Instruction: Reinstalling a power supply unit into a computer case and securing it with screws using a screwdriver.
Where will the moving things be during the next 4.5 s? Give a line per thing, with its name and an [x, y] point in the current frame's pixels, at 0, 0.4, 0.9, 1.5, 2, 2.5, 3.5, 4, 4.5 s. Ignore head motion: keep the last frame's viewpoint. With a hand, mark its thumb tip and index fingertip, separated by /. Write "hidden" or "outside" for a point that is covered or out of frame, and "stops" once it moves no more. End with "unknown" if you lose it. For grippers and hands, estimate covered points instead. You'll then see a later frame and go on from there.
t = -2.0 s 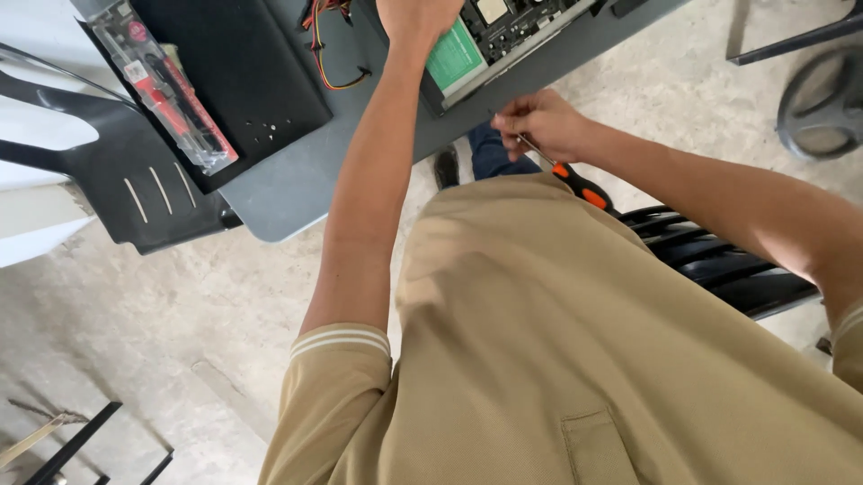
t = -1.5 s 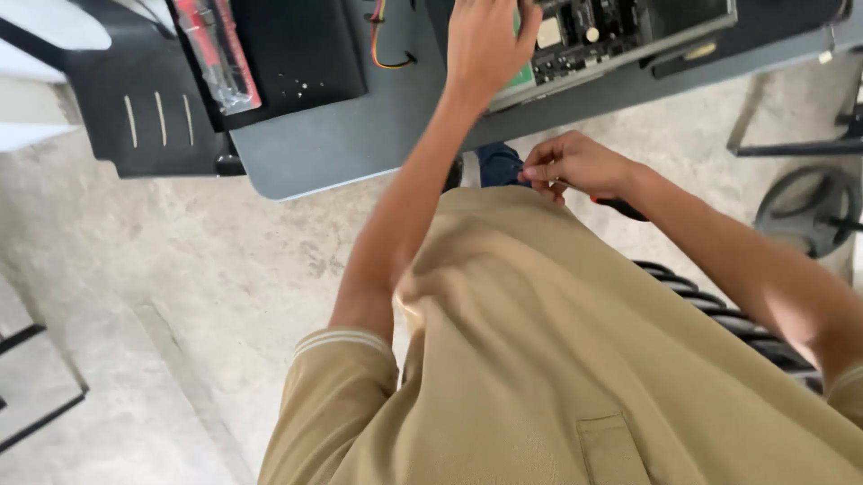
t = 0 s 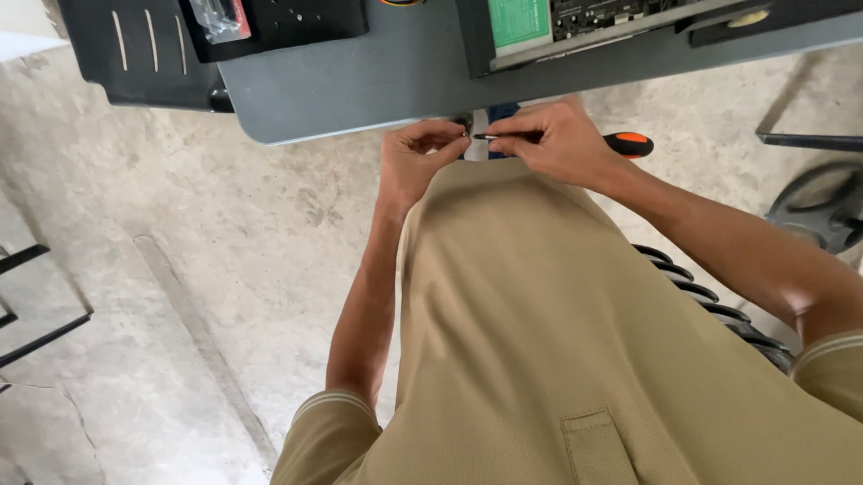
orange and black screwdriver: [587, 141] [600, 146] [607, 142] [533, 157] [525, 160] [524, 159] [529, 154] [517, 163] [533, 158]
small screw: [471, 136] [481, 136] [494, 137] [481, 97] [483, 93] [480, 91] [485, 91] hidden hidden
left hand: [476, 141]/[464, 126] [485, 145]/[476, 128] [497, 143]/[487, 129] [484, 89]/[477, 91] [483, 87]/[479, 88] [476, 93]/[475, 93] [463, 117]/[477, 117] unknown
right hand: [491, 143]/[485, 135] [495, 141]/[487, 131] [510, 133]/[498, 133] [489, 100]/[479, 113] [488, 95]/[479, 109] [492, 97]/[484, 117] [489, 96]/[482, 114] [484, 96]/[479, 115] [492, 91]/[489, 114]

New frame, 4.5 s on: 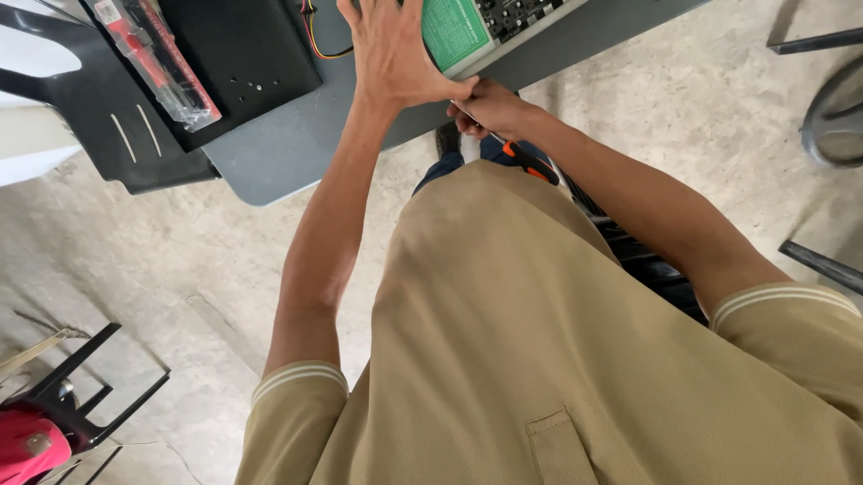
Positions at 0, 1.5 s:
orange and black screwdriver: [510, 150] [484, 137]
right hand: [453, 96]/[456, 119] [439, 80]/[449, 77]

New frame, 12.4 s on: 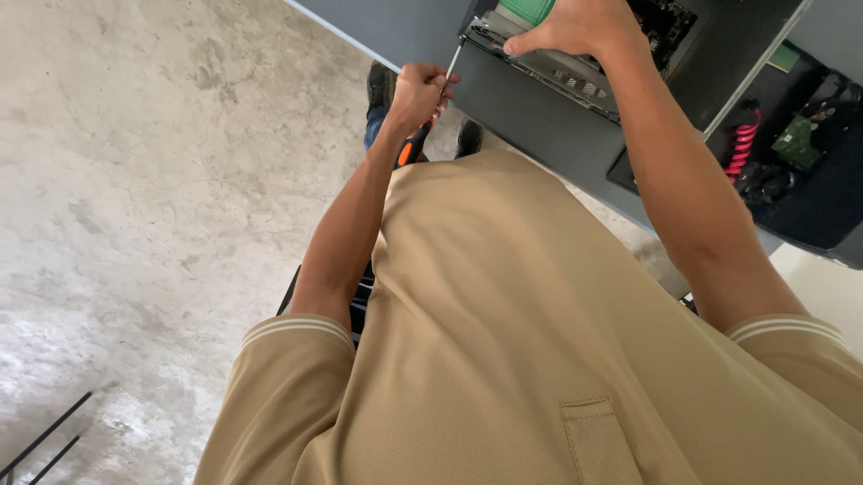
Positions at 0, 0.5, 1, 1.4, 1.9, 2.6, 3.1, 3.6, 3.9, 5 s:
left hand: [440, 77]/[457, 83] [454, 79]/[457, 87] [452, 79]/[457, 87] [455, 77]/[432, 71] [431, 155]/[431, 147] [435, 150]/[437, 152] [436, 142]/[423, 150] [433, 132]/[427, 146] [434, 133]/[426, 144] [438, 130]/[434, 133]

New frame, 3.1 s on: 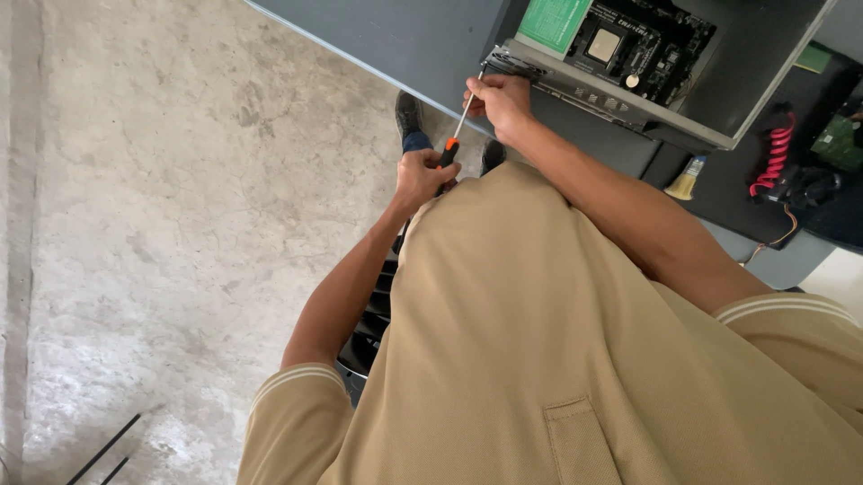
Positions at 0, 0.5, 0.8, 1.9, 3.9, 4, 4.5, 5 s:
left hand: [459, 166]/[446, 174] [456, 157]/[450, 171] [457, 158]/[450, 169] [461, 155]/[456, 158] [471, 136]/[459, 145] [470, 136]/[462, 148] [462, 144]/[463, 161] [456, 150]/[440, 164]
right hand: [467, 76]/[466, 91] [469, 77]/[465, 87] [496, 77]/[501, 87] outside outside/[603, 7] [539, 67]/[536, 90] [467, 77]/[464, 88] [469, 78]/[459, 84]

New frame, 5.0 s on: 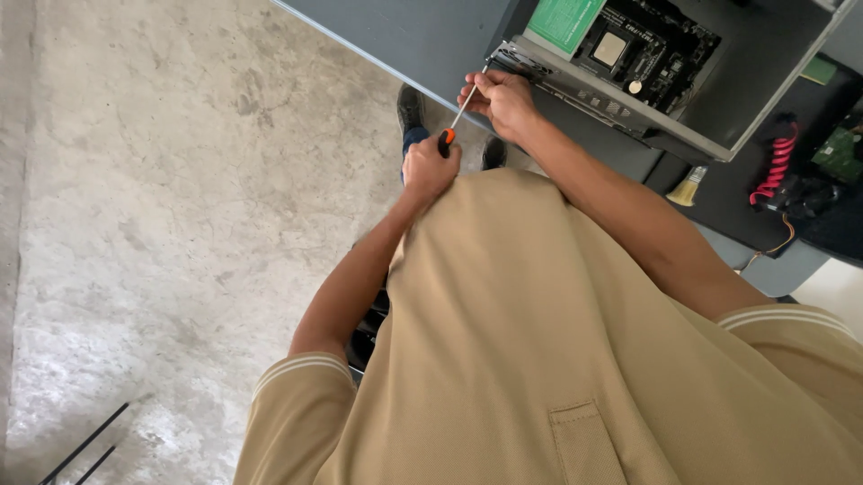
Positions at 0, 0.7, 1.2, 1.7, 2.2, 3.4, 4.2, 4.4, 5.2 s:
orange and black screwdriver: [450, 133] [451, 132] [450, 131] [450, 133] [428, 137] [427, 134] [435, 135] [428, 128] [438, 134]
left hand: [460, 147]/[443, 160] [466, 148]/[446, 162] [461, 141]/[443, 153] [459, 146]/[443, 156] [438, 140]/[421, 157] [426, 143]/[423, 158] [439, 167]/[436, 160] [434, 157]/[406, 151] [431, 164]/[438, 158]
right hand: [475, 74]/[465, 81] [469, 71]/[459, 79] [472, 67]/[458, 73] [466, 66]/[451, 72] [453, 71]/[435, 75] [445, 66]/[437, 78] [445, 72]/[444, 77] [448, 69]/[441, 72] [447, 73]/[446, 78]

